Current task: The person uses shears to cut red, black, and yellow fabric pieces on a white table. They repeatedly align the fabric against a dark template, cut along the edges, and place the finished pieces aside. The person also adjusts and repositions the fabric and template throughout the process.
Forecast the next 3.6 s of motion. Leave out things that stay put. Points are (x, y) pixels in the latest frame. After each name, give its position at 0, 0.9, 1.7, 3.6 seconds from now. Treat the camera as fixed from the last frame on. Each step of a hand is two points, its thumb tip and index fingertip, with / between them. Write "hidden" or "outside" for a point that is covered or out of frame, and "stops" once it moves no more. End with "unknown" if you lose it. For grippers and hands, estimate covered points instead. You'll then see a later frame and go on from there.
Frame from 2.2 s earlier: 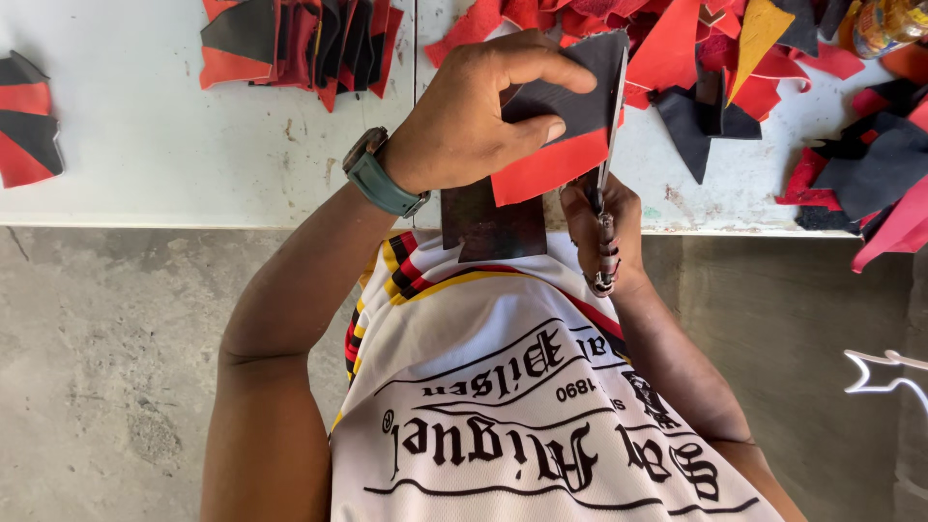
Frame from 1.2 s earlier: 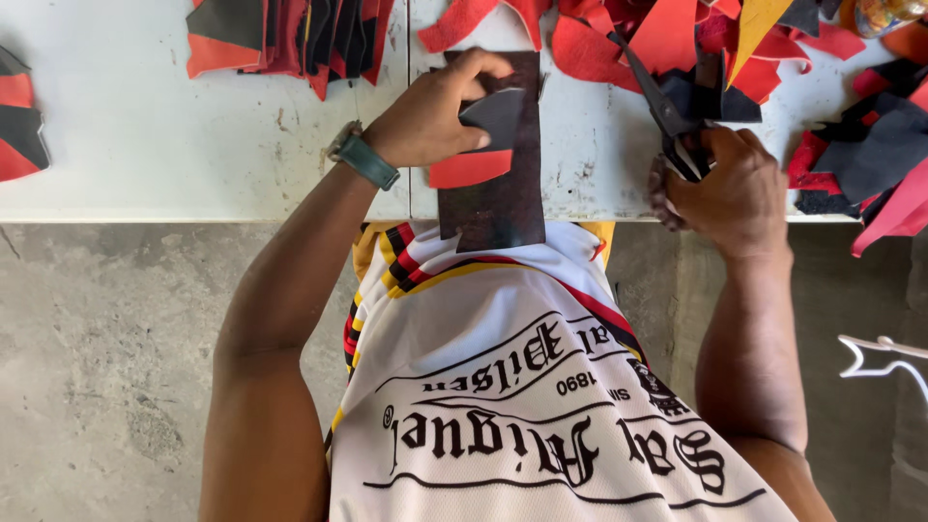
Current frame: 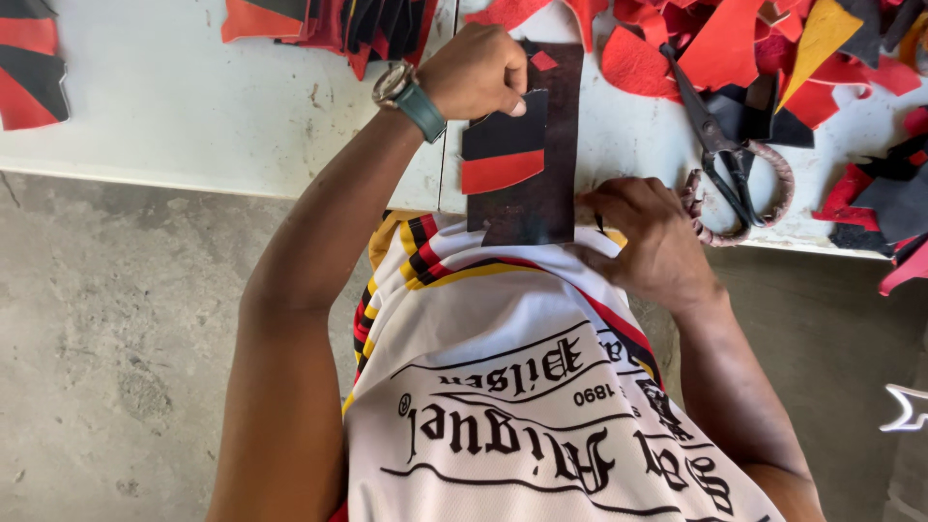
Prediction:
black patchwork piece with red band: (505, 145) (360, 149) stops
left hand: (519, 110)/(511, 96) (419, 54)/(415, 52) (316, 91)/(312, 86) (276, 102)/(270, 95)
right hand: (578, 249)/(585, 204) (679, 145)/(698, 111) (460, 109)/(482, 59) outside

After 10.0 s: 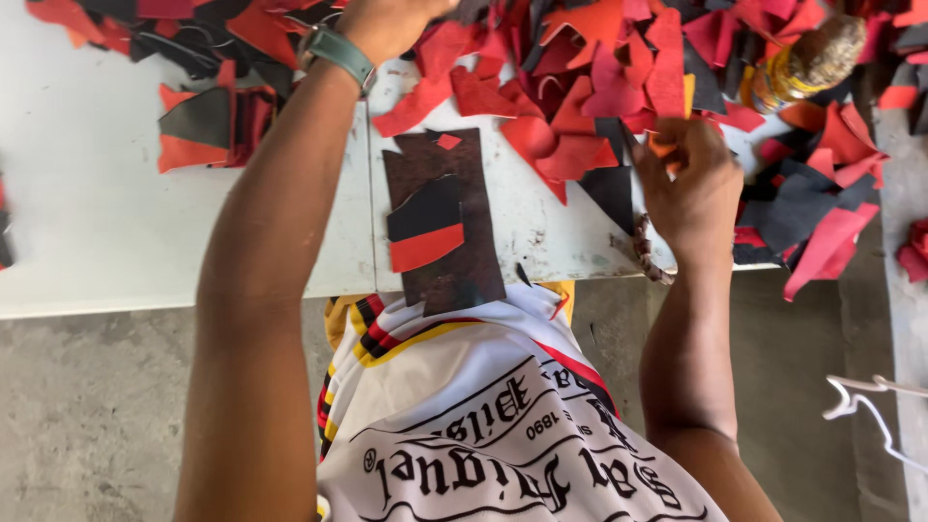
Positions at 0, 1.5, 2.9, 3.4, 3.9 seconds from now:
yellow triangular fabric scrap: (689, 94) hidden (698, 60) (707, 61) hidden
bunch of red fabric strips: hidden outside (646, 36) (656, 41) (653, 56)
bunch of red fabric scraps: hidden outside (465, 6) (460, 14) hidden
left hand: (462, 29)/(448, 4) outside outside (457, 35)/outside outside
right hand: (641, 147)/(662, 132) (703, 25)/outside outside outside (645, 25)/outside

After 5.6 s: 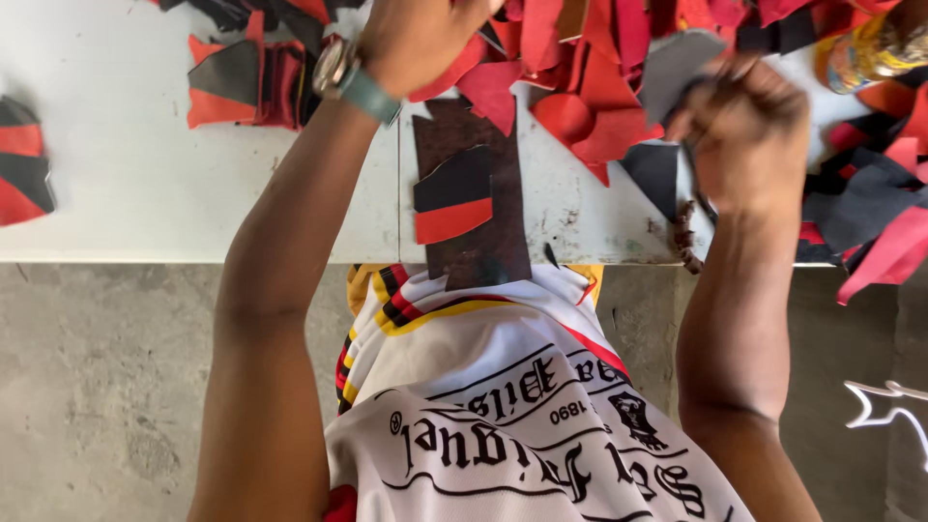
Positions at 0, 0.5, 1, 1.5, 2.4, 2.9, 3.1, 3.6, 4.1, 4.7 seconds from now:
black patchwork piece with red band: (454, 197) (480, 189) (489, 191) (480, 197) (491, 198) (495, 202) (496, 205) (490, 203) (500, 176) (503, 169)
jagged black fabric scrap: (679, 73) (573, 57) (550, 158) (539, 168) (541, 169) (543, 174) (547, 173) (548, 167) (546, 152) (553, 146)
left hand: (484, 14)/(469, 8) (472, 220)/(474, 184) (481, 222)/(482, 184) (358, 146)/(382, 98) (481, 246)/(499, 183) (488, 251)/(520, 187) (492, 238)/(513, 180) (398, 119)/(423, 88) (507, 212)/(529, 195) (511, 216)/(526, 204)
right hand: (704, 92)/(707, 73) (589, 67)/(588, 48) (566, 195)/(574, 181) (574, 222)/(607, 152) (540, 239)/(566, 136) (548, 242)/(566, 161) (545, 239)/(563, 165) (606, 195)/(618, 150) (552, 214)/(572, 141) (600, 140)/(608, 103)

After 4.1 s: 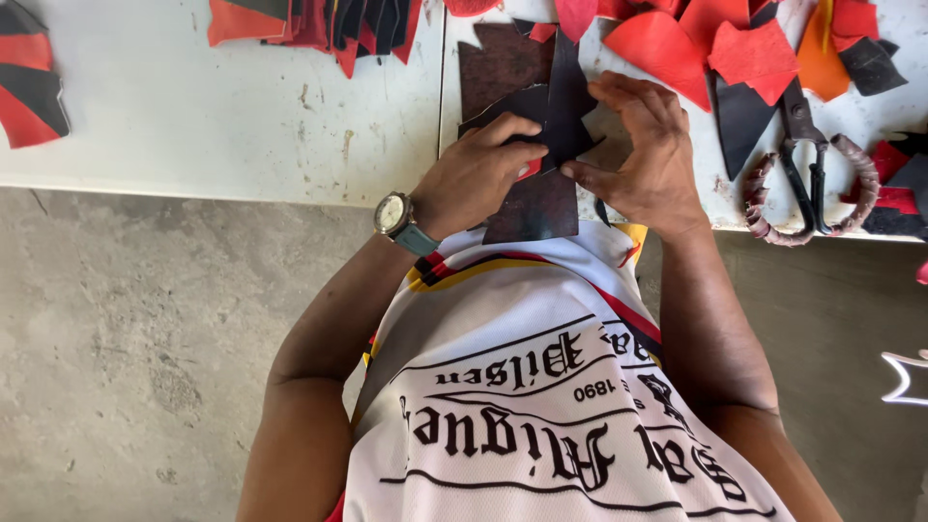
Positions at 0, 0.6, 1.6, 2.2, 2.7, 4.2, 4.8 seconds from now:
black patchwork piece with red band: (515, 128) (519, 120) (504, 132) (519, 129) (526, 127) (552, 108) (539, 87)
jagged black fabric scrap: (568, 101) (577, 96) (570, 99) (587, 77) (597, 73) (595, 54) (550, 31)
left hand: (520, 168)/(546, 150) (525, 173)/(541, 161) (543, 184)/(553, 162) (581, 185)/(574, 154) (588, 188)/(589, 145) (515, 74)/(502, 62) (505, 53)/(491, 47)
right hand: (569, 173)/(599, 89) (630, 90)/(643, 47) (597, 149)/(607, 133) (602, 146)/(582, 100) (613, 141)/(584, 89) (635, 54)/(639, 39) (582, 90)/(592, 77)

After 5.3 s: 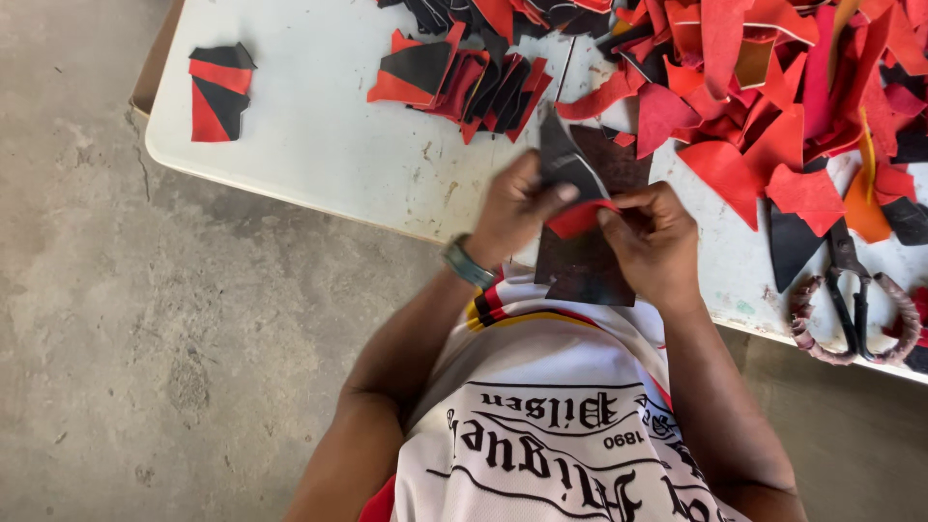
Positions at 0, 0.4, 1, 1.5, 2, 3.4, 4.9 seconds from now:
metal shears with wrapped handles: (844, 264) (844, 264) (844, 264) (844, 264) (821, 278) (833, 288) (832, 271)
black patchwork piece with red band: (574, 186) (406, 76) (402, 80) stops
red and black patchwork piece with uneven edge: hidden hidden hidden hidden (586, 90) (569, 215) (568, 212)
left hand: (574, 185)/(564, 174) (408, 66)/(401, 43) unknown
right hand: (601, 210)/(616, 203) (701, 498)/(757, 487) outside (775, 316)/(809, 284) (795, 330)/(840, 306) (774, 308)/(781, 330) (772, 297)/(772, 312)

